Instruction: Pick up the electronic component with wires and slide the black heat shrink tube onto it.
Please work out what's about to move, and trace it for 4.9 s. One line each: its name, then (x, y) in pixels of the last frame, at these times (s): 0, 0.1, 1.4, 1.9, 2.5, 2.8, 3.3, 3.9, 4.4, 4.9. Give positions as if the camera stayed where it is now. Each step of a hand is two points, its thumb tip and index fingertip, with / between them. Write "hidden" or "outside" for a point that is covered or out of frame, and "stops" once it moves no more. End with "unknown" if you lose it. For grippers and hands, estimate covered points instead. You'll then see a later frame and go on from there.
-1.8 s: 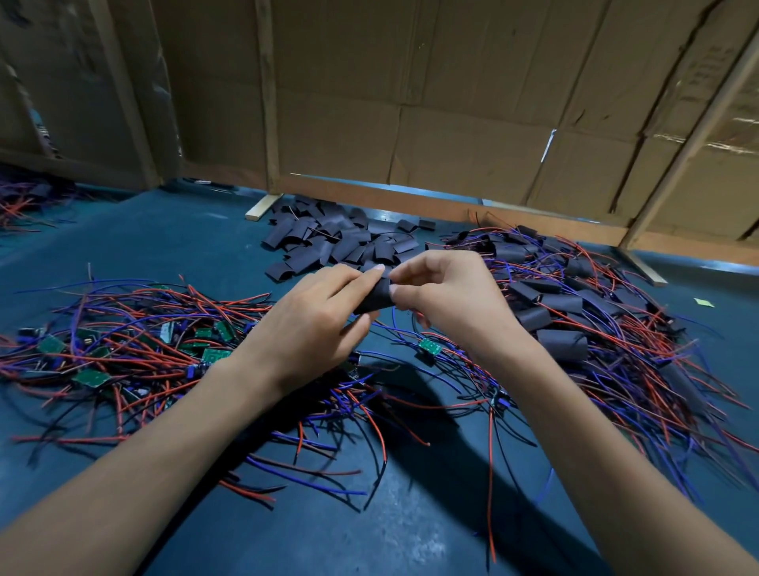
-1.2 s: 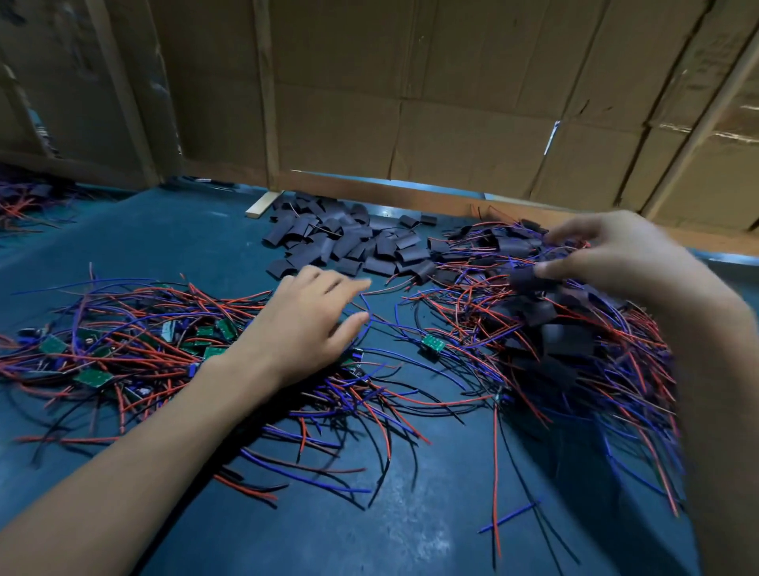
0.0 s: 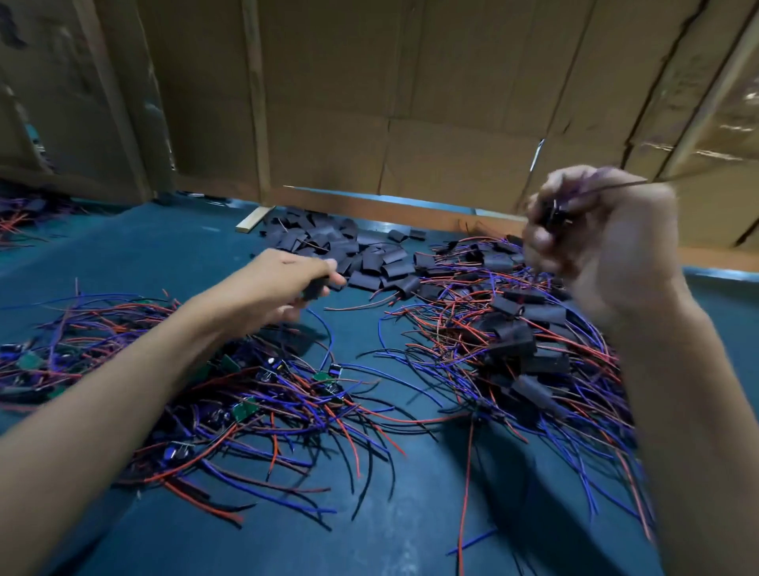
small circuit board with wires: (554, 217) (553, 226) hidden hidden (386, 305) (368, 309) (380, 298) (395, 284) hidden hidden
black heat shrink tube: (314, 286) (330, 298) (352, 322) (352, 323) (345, 312) (352, 315) (355, 317) (392, 284) hidden hidden
left hand: (333, 258)/(339, 285) (342, 268)/(353, 306) (370, 330)/(373, 308) (371, 335)/(376, 307) (354, 325)/(356, 296) (362, 332)/(367, 291) (363, 321)/(362, 280) (367, 332)/(345, 244) (303, 291)/(308, 275) (336, 294)/(330, 279)
right hand: (558, 203)/(547, 199) (541, 201)/(521, 217) (450, 266)/(456, 275) (432, 282)/(444, 291) (382, 318)/(392, 323) (382, 318)/(374, 309) (356, 315)/(354, 310) (407, 277)/(409, 278) (600, 225)/(612, 252) (343, 317)/(343, 330)

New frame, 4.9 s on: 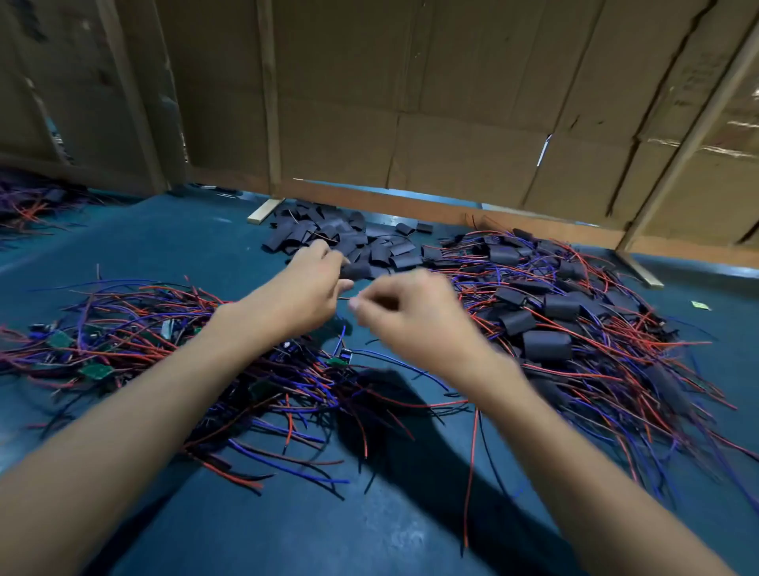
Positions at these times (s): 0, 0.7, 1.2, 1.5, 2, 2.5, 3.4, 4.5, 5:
black heat shrink tube: (353, 272) (338, 281) (358, 280) (389, 316) (412, 336) (409, 349) (376, 297) (466, 243) (521, 347)
small circuit board with wires: hidden (353, 365) (482, 233) (531, 246) (526, 254) (524, 268) (421, 271) (471, 241) (522, 348)
left hand: (347, 282)/(341, 268) (336, 301)/(333, 274) (359, 305)/(352, 270) (390, 341)/(391, 298) (415, 363)/(414, 320) (405, 372)/(412, 330) (383, 318)/(375, 280) (334, 295)/(336, 253) (354, 358)/(373, 358)
right hand: (356, 302)/(355, 314) (356, 340)/(374, 350) (484, 226)/(462, 220) (532, 206)/(537, 227) (533, 225)/(551, 237) (522, 254)/(549, 257) (439, 232)/(404, 252) (493, 231)/(490, 222) (471, 252)/(471, 249)

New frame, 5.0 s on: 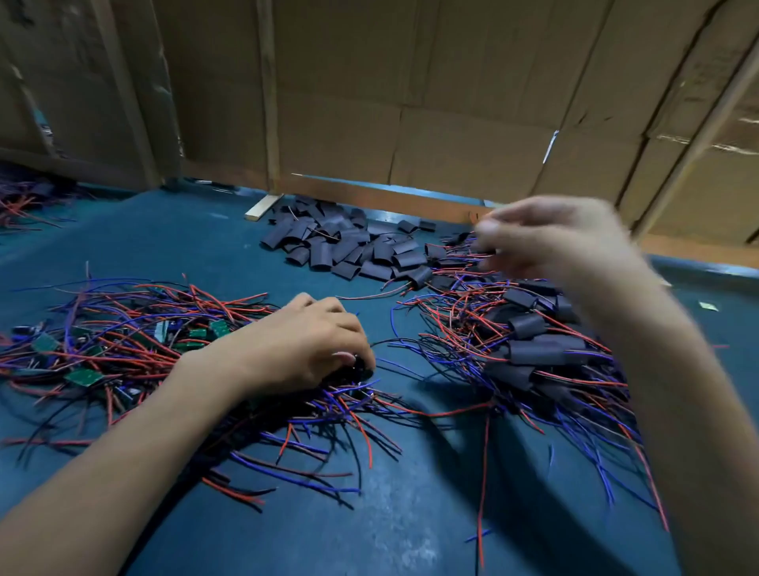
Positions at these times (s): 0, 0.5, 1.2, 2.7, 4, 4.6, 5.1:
small circuit board with wires: (358, 366) (383, 277) (540, 240) (561, 243) (567, 243) (440, 252) (398, 267)
black heat shrink tube: hidden hidden hidden (473, 409) (473, 419) (392, 278) (374, 280)
left hand: (360, 361)/(379, 362) (363, 282)/(379, 277) (332, 280)/(351, 271) (470, 400)/(504, 369) (458, 414)/(502, 363) (404, 295)/(381, 235) (380, 292)/(375, 245)
right hand: (486, 251)/(485, 248) (378, 299)/(369, 288) (526, 213)/(496, 214) (535, 200)/(540, 202) (556, 202)/(572, 211) (442, 208)/(417, 226) (412, 265)/(406, 252)

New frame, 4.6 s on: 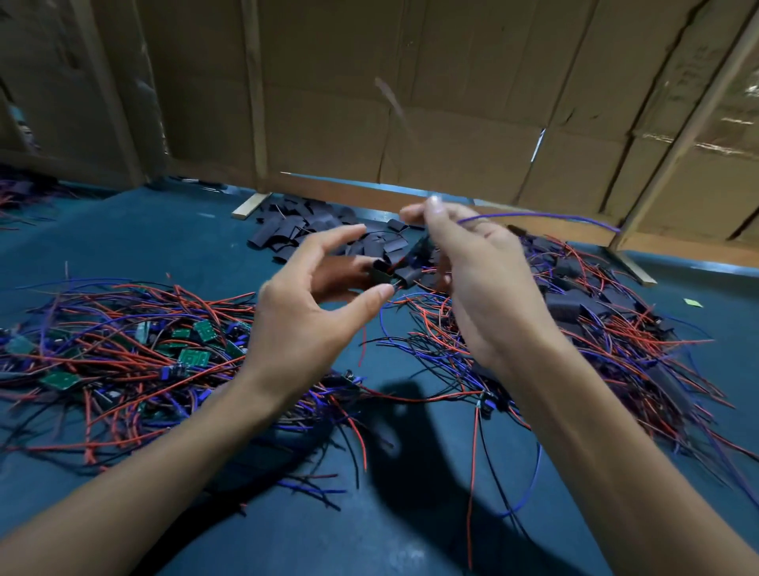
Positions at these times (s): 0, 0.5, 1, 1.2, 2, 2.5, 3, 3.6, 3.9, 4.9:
small circuit board with wires: (425, 249) (383, 264) (389, 276) (391, 281) hidden hidden hidden hidden hidden hidden
black heat shrink tube: (377, 276) (359, 278) (367, 286) (371, 288) hidden hidden hidden hidden hidden hidden
black heat shrink tube: hidden hidden hidden hidden hidden hidden (356, 272) (325, 277) (348, 284) (372, 302)
small circuit board with wires: hidden hidden hidden hidden (346, 380) (358, 373) (372, 365) (434, 331) (483, 295) (423, 302)
left hand: (389, 292)/(365, 232) (365, 290)/(359, 242) (369, 298)/(366, 257) (374, 298)/(370, 248) (341, 301)/(344, 295) (389, 289)/(377, 276) (359, 285)/(352, 242) (336, 288)/(314, 240) (345, 304)/(346, 252) (366, 318)/(372, 278)
right hand: (427, 204)/(401, 223) (397, 263)/(391, 249) (407, 274)/(401, 267) (397, 281)/(397, 272) unknown

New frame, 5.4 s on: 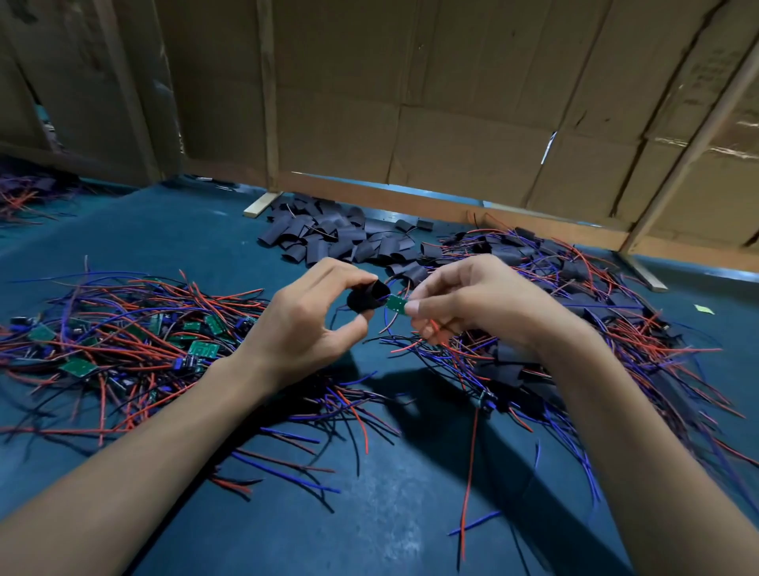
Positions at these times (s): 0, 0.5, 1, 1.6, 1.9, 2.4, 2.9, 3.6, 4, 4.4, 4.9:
black heat shrink tube: (368, 297) (364, 306) (376, 307) (455, 242) (558, 292) (557, 291) (557, 291) (557, 291) hidden hidden hidden
small circuit board with wires: (396, 304) (377, 305) (385, 304) (463, 241) (562, 292) (557, 291) (557, 291) (557, 291) hidden hidden hidden
small circuit board with wires: hidden hidden hidden hidden hidden hidden hidden (367, 371) (450, 333) (483, 296) (494, 246)
left hand: (361, 310)/(371, 275) (363, 314)/(375, 278) (364, 316)/(379, 281) (353, 292)/(340, 241) (326, 318)/(323, 311) (295, 277)/(300, 270) (302, 286)/(308, 283) (333, 257)/(327, 246) (312, 255)/(304, 240) (350, 274)/(379, 288) (348, 286)/(357, 264)
right hand: (407, 313)/(412, 311) (392, 303)/(399, 298) (385, 308)/(397, 297) (482, 242)/(492, 230) (574, 289)/(582, 288) (302, 389)/(327, 382) (392, 377)/(418, 370) (367, 359)/(371, 363) (425, 317)/(426, 336) (432, 264)/(428, 296) (445, 238)/(442, 247)

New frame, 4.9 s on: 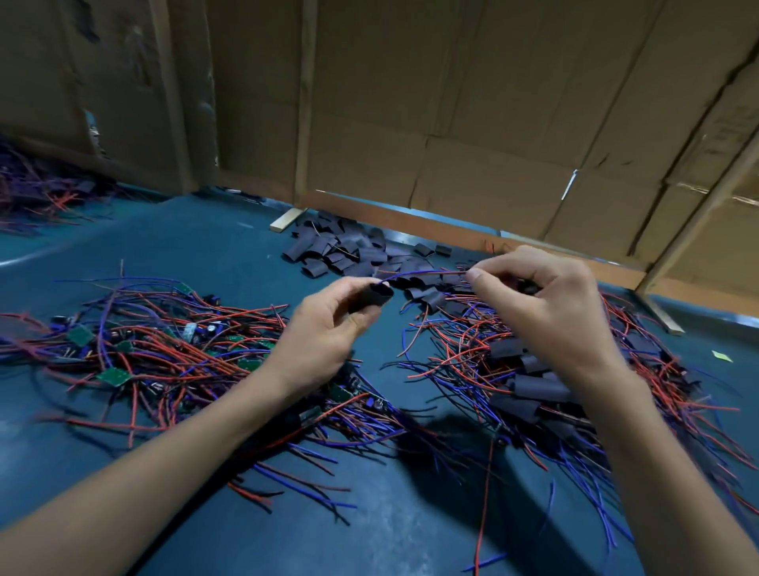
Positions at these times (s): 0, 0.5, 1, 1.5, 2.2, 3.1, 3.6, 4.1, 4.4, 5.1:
small circuit board with wires: (522, 285) (517, 292) (511, 294) (510, 298) (438, 308) (403, 312) hidden hidden hidden hidden
black heat shrink tube: (372, 295) (369, 299) (366, 302) (367, 301) (368, 301) (398, 308) (566, 331) hidden hidden hidden
small circuit board with wires: hidden hidden hidden hidden hidden hidden (340, 367) (374, 327) (431, 316) (504, 300)
left hand: (373, 310)/(383, 290) (378, 316)/(379, 277) (366, 317)/(374, 285) (370, 316)/(377, 281) (363, 309)/(376, 293) (378, 313)/(391, 273) (358, 383)/(364, 379) (384, 325)/(391, 313) (373, 324)/(376, 297) (368, 287)/(362, 275)
right hand: (474, 273)/(471, 282) (475, 274)/(472, 278) (472, 278)/(469, 282) (471, 279)/(468, 284) (408, 321)/(422, 287) (413, 319)/(399, 313) (644, 300)/(637, 289) (384, 343)/(385, 325) (460, 316)/(448, 320) (490, 288)/(497, 316)

